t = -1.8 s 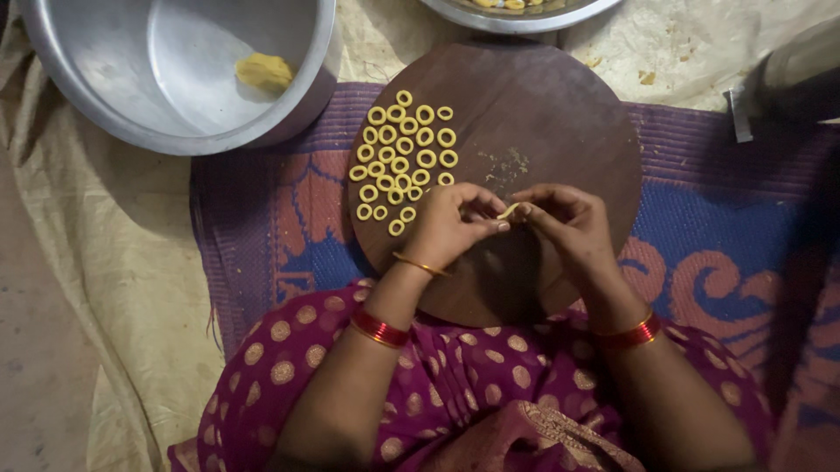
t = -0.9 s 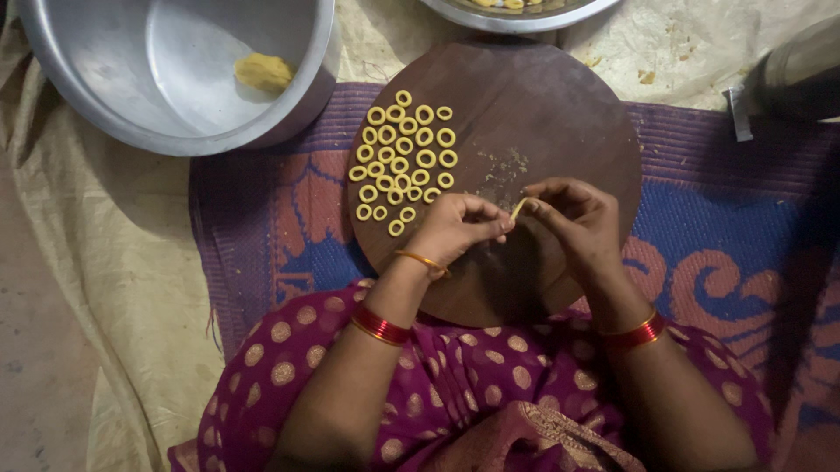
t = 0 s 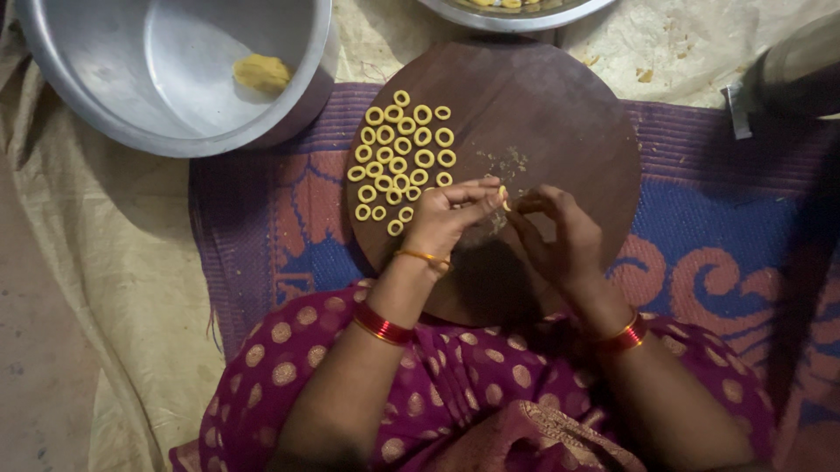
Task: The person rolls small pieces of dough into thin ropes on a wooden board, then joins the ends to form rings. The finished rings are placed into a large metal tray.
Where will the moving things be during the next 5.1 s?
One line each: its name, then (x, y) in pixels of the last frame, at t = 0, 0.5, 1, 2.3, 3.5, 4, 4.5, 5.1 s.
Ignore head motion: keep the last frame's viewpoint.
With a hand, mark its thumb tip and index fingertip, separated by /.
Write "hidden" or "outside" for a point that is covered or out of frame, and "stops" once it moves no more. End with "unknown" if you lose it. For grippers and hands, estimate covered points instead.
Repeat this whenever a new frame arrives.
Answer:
yellow dough rope shaped into a ring: (504, 198) (508, 200) (449, 168) hidden hidden hidden hidden hidden
left hand: (495, 200)/(499, 196) (498, 210)/(505, 199) (453, 175)/(450, 169) (412, 200)/(414, 204) (409, 195)/(410, 197) (407, 192)/(408, 193) (461, 235)/(442, 232) outside
right hand: (512, 211)/(533, 188) (524, 206)/(553, 162) (545, 193)/(567, 153) (542, 195)/(554, 158) (543, 197)/(546, 162) (537, 195)/(541, 167) (535, 202)/(536, 189) (543, 205)/(541, 194)

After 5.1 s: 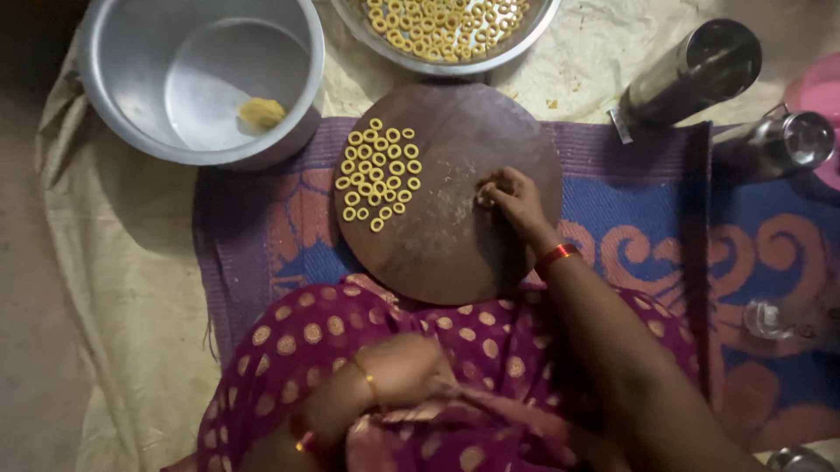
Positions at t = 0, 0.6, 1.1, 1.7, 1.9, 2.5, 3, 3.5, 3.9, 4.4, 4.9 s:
large round metal tray: (446, 24) (446, 24) (446, 24) (446, 24) outside (448, 9) (507, 30) (538, 35) (532, 31) stops
left hand: (456, 402)/(452, 399) (472, 248)/(466, 220) (471, 251)/(472, 227) (476, 268)/(471, 250) (479, 264)/(470, 235) (476, 264)/(473, 245) (481, 266)/(479, 240) (481, 266)/(479, 243) (476, 260)/(478, 239) (389, 153)/(415, 162) (399, 128)/(396, 119)
right hand: (488, 187)/(485, 181) (491, 176)/(487, 171) (525, 143)/(544, 154) (500, 72)/(500, 71) (479, 44)/(475, 51) (517, 69)/(515, 62) (582, 86)/(586, 74) (582, 95)/(587, 91) (537, 176)/(523, 181) (469, 179)/(475, 153) (462, 180)/(472, 150)

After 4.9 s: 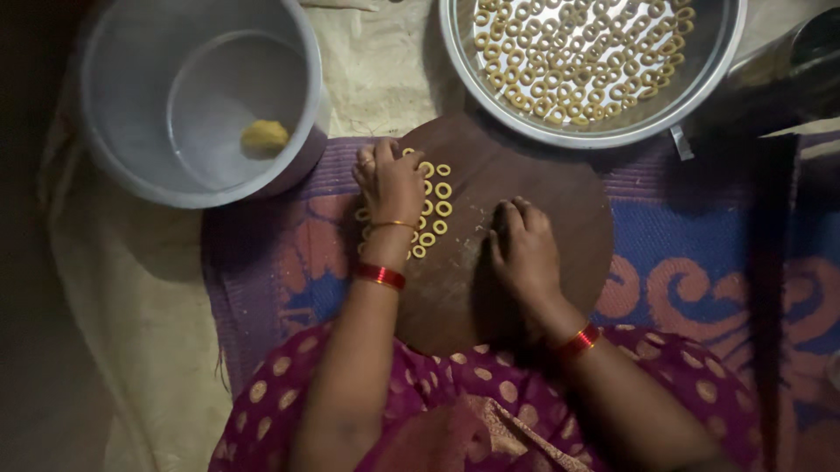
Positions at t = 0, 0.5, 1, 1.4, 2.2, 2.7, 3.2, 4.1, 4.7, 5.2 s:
yellow dough ring: (427, 169) (429, 166) (492, 130) hidden hidden hidden hidden hidden hidden hidden
left hand: (425, 169)/(422, 159) (431, 169)/(425, 163) (495, 131)/(493, 122) (534, 99)/(539, 101) (501, 198)/(506, 173) (426, 236)/(416, 229) (448, 238)/(438, 230) (517, 283)/(515, 283) (467, 222)/(459, 214) (394, 189)/(358, 171)
right hand: (492, 235)/(506, 201) (495, 229)/(506, 203) (490, 232)/(506, 206) (491, 232)/(508, 200) (515, 217)/(523, 207) (453, 196)/(443, 179) (437, 188)/(444, 177) (495, 58)/(488, 53) (418, 159)/(407, 155) (524, 121)/(534, 104)

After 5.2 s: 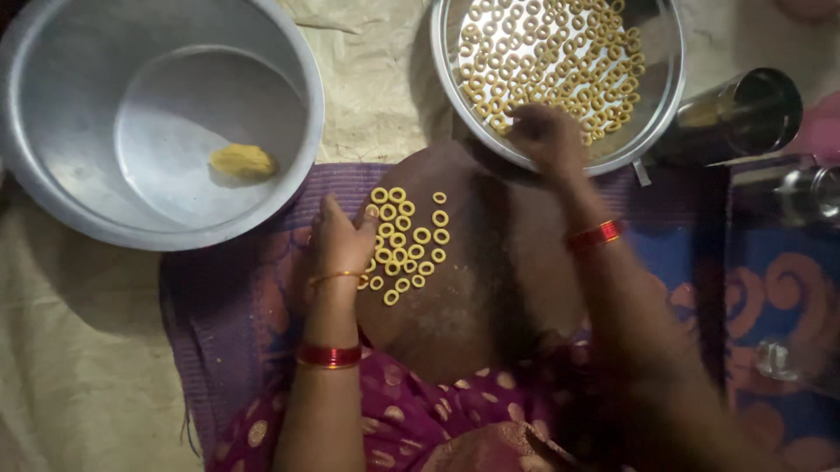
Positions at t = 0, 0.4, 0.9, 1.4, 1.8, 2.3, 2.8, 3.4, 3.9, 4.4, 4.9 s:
yellow dough ring: (396, 195) (396, 195) (396, 195) (393, 191) (578, 140) hidden hidden hidden hidden hidden hidden
yellow dough ring: (379, 195) (379, 195) (379, 195) (379, 195) (379, 195) (379, 195) (382, 191) (570, 146) hidden hidden hidden
yellow dough ring: (440, 218) (440, 218) (440, 218) (440, 218) (440, 218) (440, 218) (440, 218) (440, 218) (440, 218) (447, 215) (583, 153)
left hand: (373, 207)/(330, 188) (366, 205)/(332, 190) (355, 205)/(326, 191) (352, 210)/(313, 186) (356, 211)/(315, 181) (355, 208)/(319, 179) (354, 205)/(320, 173) stops
right hand: (504, 139)/(512, 123) (553, 139)/(556, 139) (518, 138)/(521, 129) (406, 186)/(411, 172) (576, 142)/(579, 134) (561, 138)/(564, 126) (384, 197)/(378, 187) (568, 151)/(568, 143) (507, 178)/(511, 158) (453, 211)/(468, 195) (592, 152)/(593, 143)

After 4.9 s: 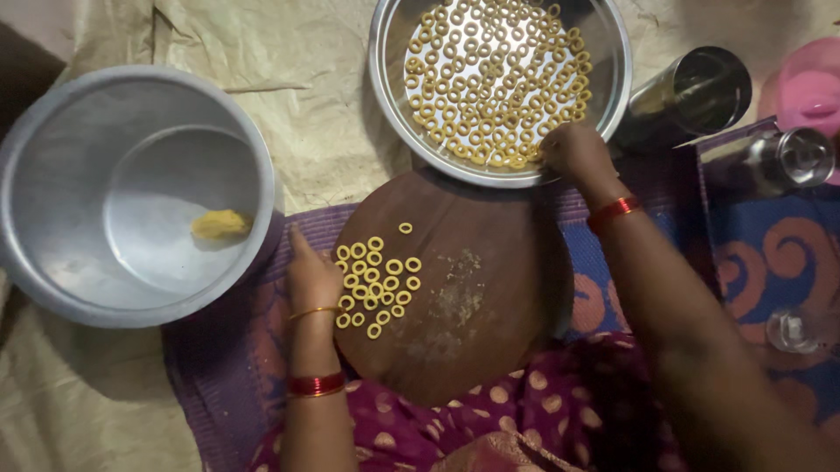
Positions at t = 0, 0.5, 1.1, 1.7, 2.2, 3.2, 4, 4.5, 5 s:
left hand: (325, 254)/(290, 225) (324, 249)/(290, 219) (322, 252)/(288, 222) (323, 250)/(286, 221) (324, 249)/(288, 220) (323, 252)/(290, 218) (323, 253)/(291, 217) (355, 235)/(331, 195) (350, 242)/(318, 194)
right hand: (548, 155)/(547, 146) (488, 174)/(486, 162) (407, 227)/(401, 214) (484, 157)/(482, 148) (397, 228)/(390, 214) (445, 145)/(444, 142) (353, 254)/(346, 243) (460, 156)/(458, 150) (378, 259)/(368, 250)

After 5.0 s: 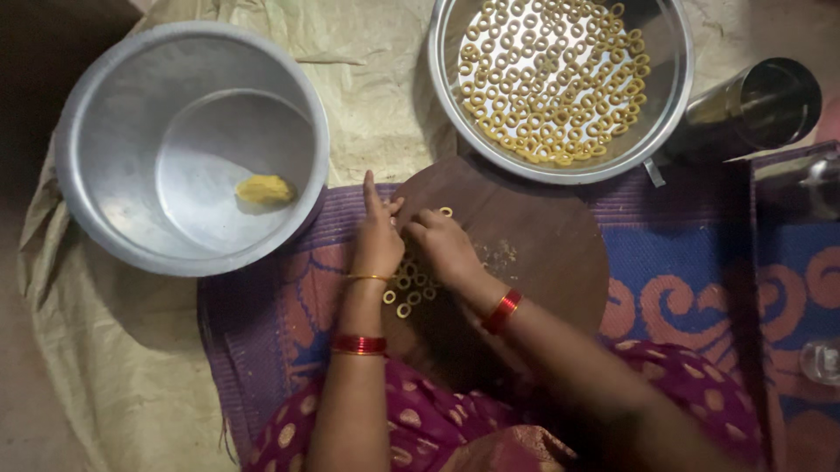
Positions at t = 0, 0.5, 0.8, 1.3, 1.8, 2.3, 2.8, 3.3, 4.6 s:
yellow dough ring: (449, 250) (449, 250) (449, 250) (447, 244) (551, 152) hidden hidden hidden hidden
right hand: (416, 242)/(407, 231) (566, 157)/(567, 154) (565, 165)/(573, 158) (458, 250)/(452, 234) (553, 156)/(553, 149) (537, 160)/(544, 145) (436, 254)/(428, 243) (510, 134)/(509, 125) (427, 254)/(425, 244)

